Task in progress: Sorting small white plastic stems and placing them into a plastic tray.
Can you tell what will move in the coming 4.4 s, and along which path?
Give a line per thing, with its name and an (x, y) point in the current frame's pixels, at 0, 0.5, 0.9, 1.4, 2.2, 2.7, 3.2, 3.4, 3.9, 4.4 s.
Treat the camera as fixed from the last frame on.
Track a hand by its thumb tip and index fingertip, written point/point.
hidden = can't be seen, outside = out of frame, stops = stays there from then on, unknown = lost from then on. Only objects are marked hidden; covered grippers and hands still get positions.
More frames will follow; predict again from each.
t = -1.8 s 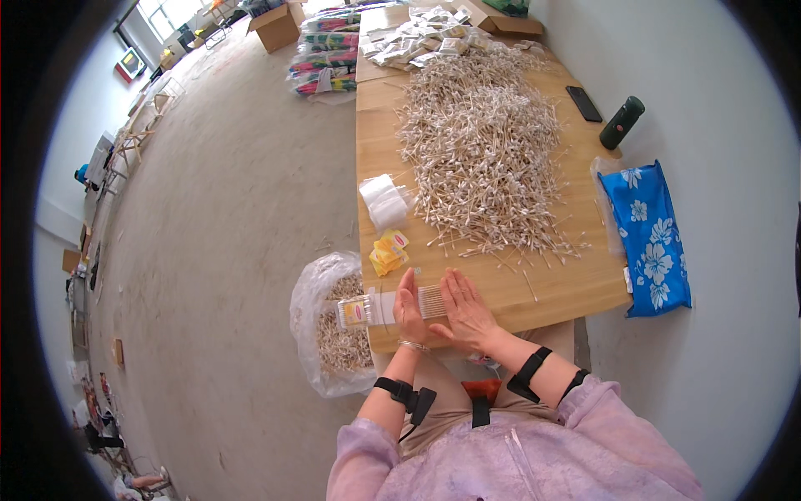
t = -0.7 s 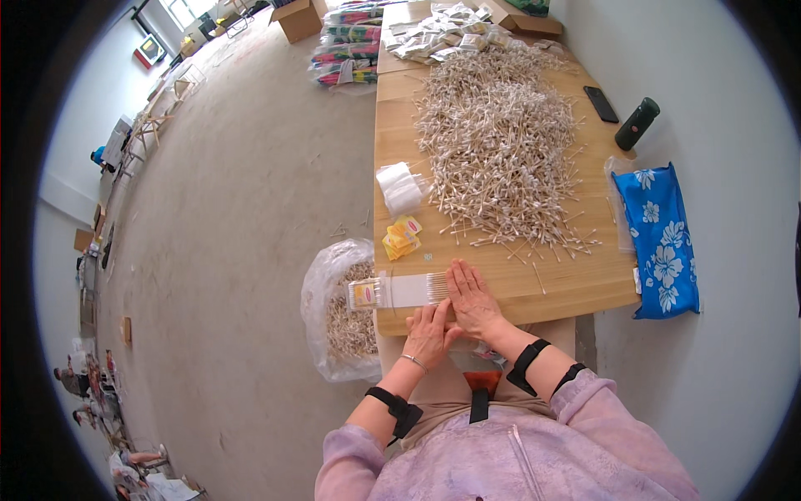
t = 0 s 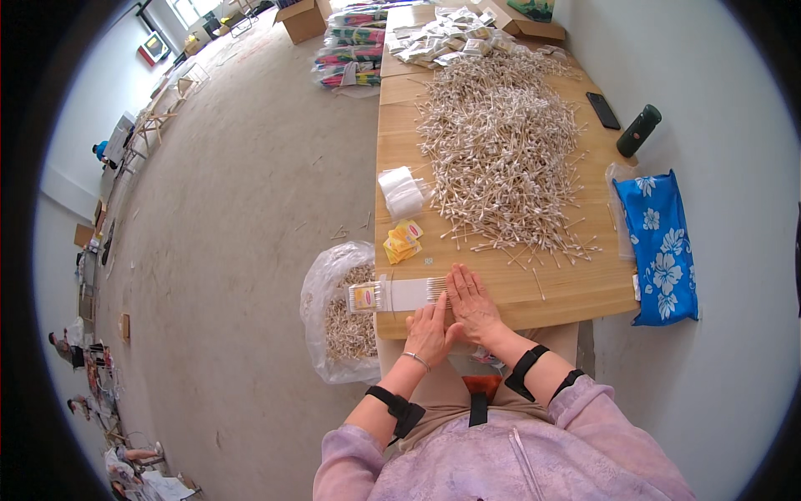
row of cotton swabs: (442, 289) (442, 290) (442, 291) (446, 293) (446, 297) (440, 297) (438, 298) (438, 298) (421, 297) (417, 299)
left hand: (460, 327)/(443, 293) (458, 320)/(441, 289) (458, 319)/(441, 288) (452, 313)/(439, 284) (447, 314)/(438, 280) (432, 275)/(429, 271) (427, 287)/(424, 272) (424, 290)/(421, 275) (401, 284)/(402, 268) (391, 288)/(398, 272)

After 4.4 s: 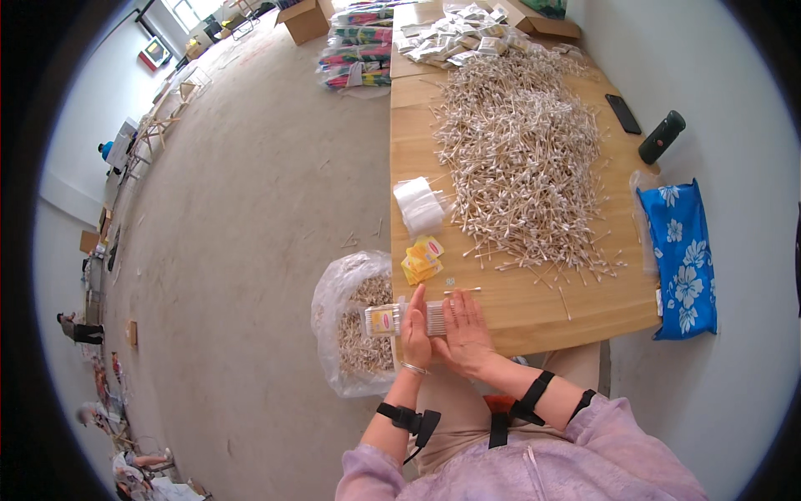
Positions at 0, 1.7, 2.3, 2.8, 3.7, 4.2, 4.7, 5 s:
row of cotton swabs: (438, 318) (431, 315) (430, 317) (429, 316) (417, 317) (412, 317) (410, 318) (405, 318)
left hand: (411, 308)/(418, 289) (415, 307)/(417, 287) (419, 310)/(418, 290) (422, 308)/(420, 289) (375, 303)/(388, 310) stops
right hand: (438, 339)/(450, 299) (433, 337)/(447, 295) (429, 339)/(443, 297) (429, 339)/(443, 299) (411, 341)/(431, 297) (402, 345)/(419, 301) (401, 348)/(416, 302) (402, 340)/(417, 297)

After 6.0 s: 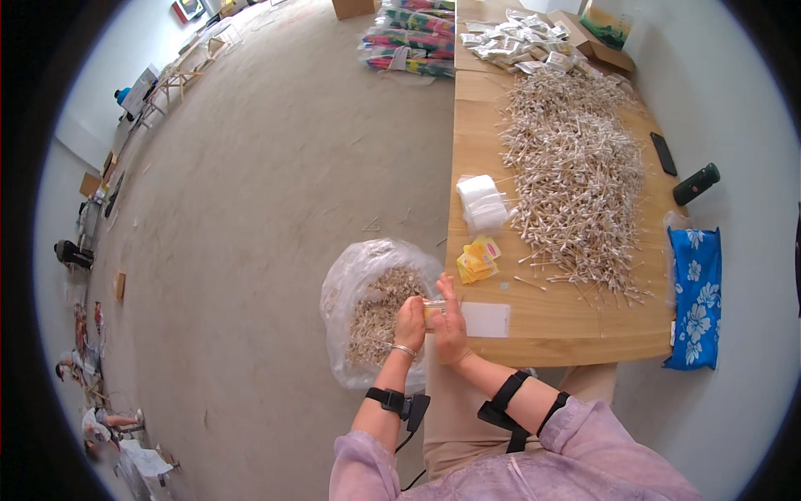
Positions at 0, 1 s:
left hand: (417, 296)/(427, 304) (509, 317)/(512, 305)
right hand: (435, 312)/(441, 282) (544, 316)/(553, 307)

